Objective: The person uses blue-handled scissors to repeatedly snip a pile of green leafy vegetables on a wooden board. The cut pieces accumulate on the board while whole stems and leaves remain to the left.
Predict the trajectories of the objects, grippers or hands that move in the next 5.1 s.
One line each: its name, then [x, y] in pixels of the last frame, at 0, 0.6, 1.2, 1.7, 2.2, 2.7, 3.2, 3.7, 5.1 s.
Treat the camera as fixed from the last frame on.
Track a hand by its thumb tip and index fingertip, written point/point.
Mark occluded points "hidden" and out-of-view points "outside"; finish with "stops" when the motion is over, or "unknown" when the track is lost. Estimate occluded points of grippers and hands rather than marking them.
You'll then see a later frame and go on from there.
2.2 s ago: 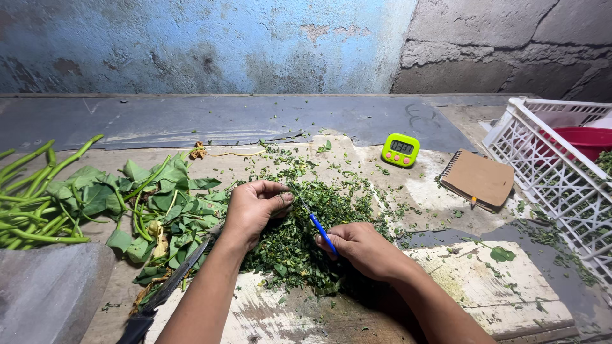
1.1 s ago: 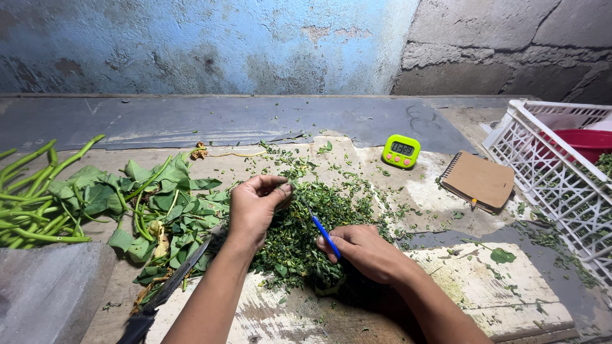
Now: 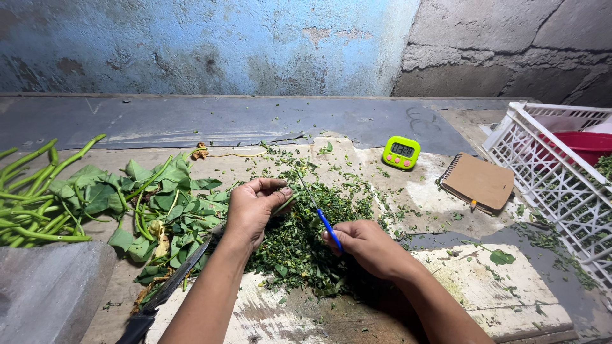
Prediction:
right hand: [329, 233]/[336, 251] [324, 239]/[339, 256] [322, 241]/[338, 259] [326, 239]/[341, 262] [330, 232]/[342, 256] [325, 239]/[342, 256] [329, 236]/[336, 258] [329, 233]/[341, 256] [331, 236]/[332, 252]

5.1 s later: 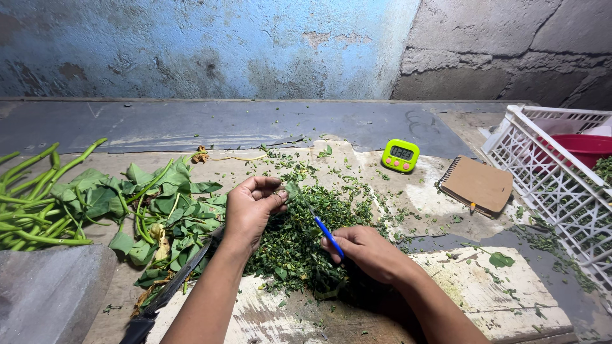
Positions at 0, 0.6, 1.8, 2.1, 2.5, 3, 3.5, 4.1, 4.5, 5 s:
left hand: [284, 193]/[280, 183] [283, 193]/[275, 180] [286, 199]/[275, 178] [279, 193]/[268, 174] [285, 196]/[271, 175] [280, 191]/[267, 174] [276, 183]/[270, 173] [275, 200]/[283, 202] [264, 176]/[266, 176] [278, 180]/[279, 178]
right hand: [329, 239]/[331, 255] [327, 237]/[331, 256] [322, 245]/[340, 261] [327, 240]/[333, 258] [321, 244]/[339, 261] [323, 246]/[340, 264] [328, 237]/[328, 250] [337, 235]/[350, 246] [336, 230]/[336, 263] [332, 224]/[325, 269]

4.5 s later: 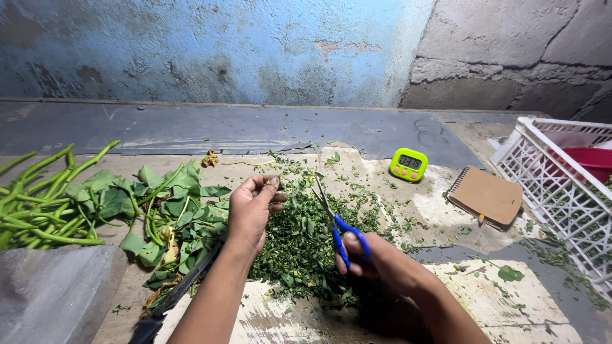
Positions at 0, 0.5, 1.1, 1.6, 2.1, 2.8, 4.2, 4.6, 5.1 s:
blue-handled scissors: [335, 219] [324, 221] [327, 215] [328, 214] [338, 210] [324, 234] [329, 241] stops
left hand: [275, 181]/[277, 181] [289, 185]/[290, 183] [297, 190]/[300, 189] [300, 192]/[301, 191] [299, 192]/[296, 185] [302, 200]/[304, 198] [295, 198]/[297, 192] [299, 204]/[300, 198] [295, 198]/[297, 191]
right hand: [347, 237]/[345, 270] [342, 231]/[334, 275] [343, 231]/[338, 258] [346, 227]/[338, 259] [342, 231]/[349, 252] [325, 263]/[326, 260] [335, 272]/[334, 268] [330, 272]/[333, 272] [331, 277]/[336, 272]

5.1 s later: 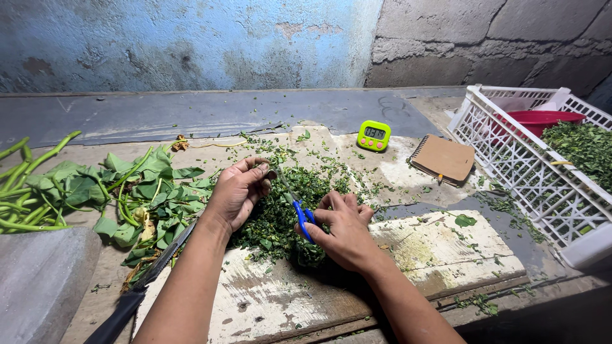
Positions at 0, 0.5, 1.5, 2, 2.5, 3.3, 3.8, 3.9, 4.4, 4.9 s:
blue-handled scissors: [295, 204] [294, 204] [294, 204] [294, 205] [296, 204] [295, 204] [294, 205] [294, 205] [318, 173] [317, 181]
left hand: [264, 167]/[265, 161] [268, 173]/[270, 168] [270, 171]/[269, 169] [264, 169]/[269, 163] [271, 173]/[272, 171] [269, 173]/[270, 169] [273, 177]/[266, 164] [273, 176]/[266, 164] [305, 229]/[285, 169] [300, 256]/[303, 247]
right hand: [301, 231]/[307, 230] [300, 229]/[304, 233] [301, 229]/[302, 231] [300, 233]/[308, 227] [303, 228]/[307, 229] [303, 230]/[307, 233] [301, 231]/[305, 230] [302, 229]/[306, 229] [321, 195]/[320, 204] [318, 206]/[323, 206]

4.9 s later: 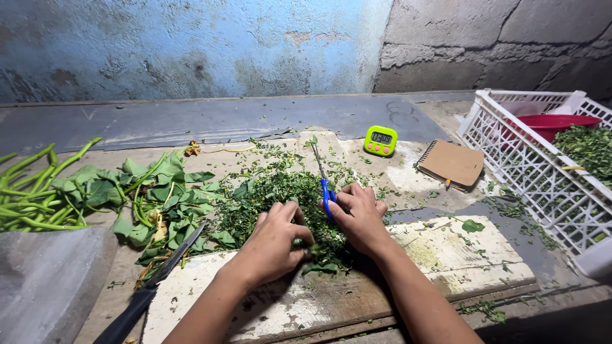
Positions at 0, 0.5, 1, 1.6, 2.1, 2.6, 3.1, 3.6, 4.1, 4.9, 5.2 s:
blue-handled scissors: [323, 183] [324, 184] [313, 197] [304, 210] stops
left hand: [305, 255]/[308, 247] [298, 222]/[290, 180] [280, 194]/[281, 182] [272, 193]/[264, 172] [271, 187]/[269, 178] [266, 180]/[267, 175] [272, 188]/[270, 180] [262, 183]/[262, 171] [267, 188]/[264, 178] stops
right hand: [324, 207]/[329, 207] [325, 207]/[327, 209] [316, 224]/[328, 215] [313, 237]/[327, 224] [312, 230]/[323, 232] [313, 236]/[324, 228] [309, 234]/[311, 235] [311, 238]/[321, 227] [308, 235]/[310, 238] [310, 236]/[318, 234] [311, 232]/[314, 235]

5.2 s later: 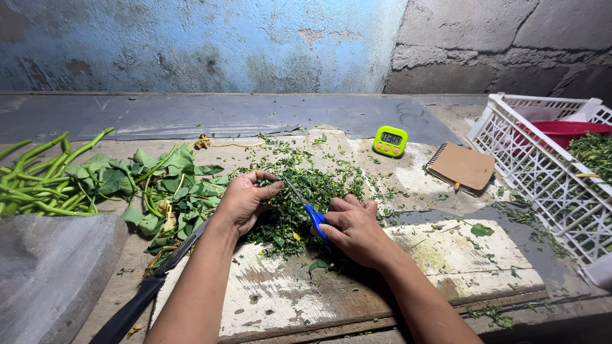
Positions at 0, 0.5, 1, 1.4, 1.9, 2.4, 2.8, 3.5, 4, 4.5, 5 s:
left hand: [281, 185]/[277, 179] [268, 177]/[269, 169] [275, 183]/[275, 176] [272, 181]/[272, 173] [260, 176]/[259, 167] [277, 185]/[276, 176] [274, 183]/[271, 176] [262, 177]/[262, 168] [275, 183]/[276, 173] [273, 181]/[272, 173] [278, 187]/[276, 175]
right hand: [319, 230]/[323, 233] [319, 235]/[328, 223] [317, 237]/[327, 230] [316, 231]/[325, 234] [318, 233]/[329, 223] [319, 237]/[329, 229] [316, 235]/[323, 234] [313, 242]/[327, 230] [315, 236]/[331, 230] [316, 228]/[328, 231] [317, 234]/[329, 231]

